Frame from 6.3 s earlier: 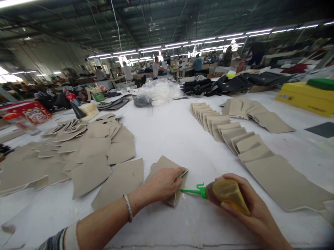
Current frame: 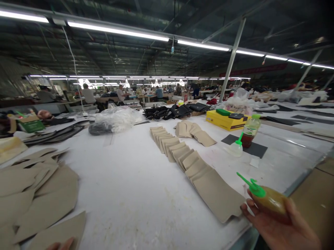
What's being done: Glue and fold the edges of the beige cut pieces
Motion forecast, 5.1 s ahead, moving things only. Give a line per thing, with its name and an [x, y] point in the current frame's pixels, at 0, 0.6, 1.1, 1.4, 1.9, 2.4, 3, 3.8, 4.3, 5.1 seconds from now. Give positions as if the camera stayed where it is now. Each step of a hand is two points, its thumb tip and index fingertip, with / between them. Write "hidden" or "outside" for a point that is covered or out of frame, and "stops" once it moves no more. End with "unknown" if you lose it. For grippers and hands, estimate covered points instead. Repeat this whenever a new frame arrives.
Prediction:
amber glue bottle with green nozzle: [269, 201] hidden hidden hidden [207, 210] [203, 208] [194, 206] [155, 211] [160, 207] [162, 206]
beige cut piece: hidden outside outside [118, 247] [126, 238] [120, 228] [113, 225] [108, 222] stops

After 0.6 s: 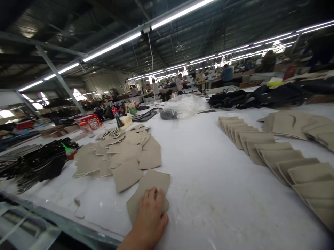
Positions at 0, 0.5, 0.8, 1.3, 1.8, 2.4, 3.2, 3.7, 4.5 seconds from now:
amber glue bottle with green nozzle: hidden hidden hidden outside outside outside [254, 208] [259, 207] [261, 208]
beige cut piece: [149, 194] [152, 175] [200, 211] [206, 209] [200, 198] [194, 192] [189, 188] stops
left hand: [160, 212]/[162, 192] [148, 163]/[151, 157] [174, 191]/[180, 184] [207, 231]/[213, 221] [208, 223]/[213, 214] [202, 196]/[211, 187] [204, 197]/[213, 198] [205, 198]/[213, 197] [207, 198]/[215, 197]

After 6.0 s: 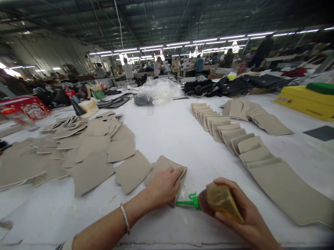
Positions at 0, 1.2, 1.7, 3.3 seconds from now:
amber glue bottle with green nozzle: [218, 201] [225, 188] [222, 184] [225, 179]
right hand: [217, 204]/[218, 182] [221, 194]/[225, 176] [218, 187]/[222, 170] [221, 181]/[228, 165]

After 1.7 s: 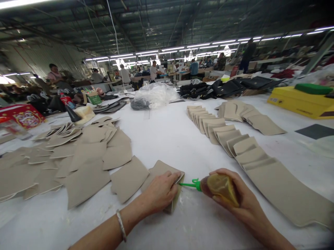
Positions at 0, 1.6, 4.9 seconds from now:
beige cut piece: [163, 183] [163, 182] [177, 114]
left hand: [176, 184]/[183, 176] [175, 183]/[184, 176] [200, 148]/[197, 149]
right hand: [214, 192]/[217, 174] [217, 185]/[223, 169] unknown

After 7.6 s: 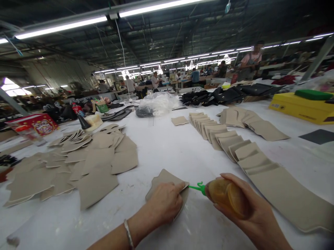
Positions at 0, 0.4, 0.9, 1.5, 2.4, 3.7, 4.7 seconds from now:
amber glue bottle with green nozzle: [225, 197] [222, 199] [223, 196] [226, 198] [225, 222] [228, 200] [229, 207]
left hand: [177, 196]/[187, 187] [178, 196]/[184, 193] [180, 198]/[186, 191] [181, 198]/[187, 190] [180, 197]/[186, 187] [180, 198]/[185, 188] [180, 198]/[185, 192]
right hand: [216, 200]/[221, 179] [216, 203]/[217, 182] [217, 201]/[220, 181] [220, 200]/[222, 181] [220, 224]/[221, 198] [224, 204]/[228, 185] [222, 209]/[227, 190]

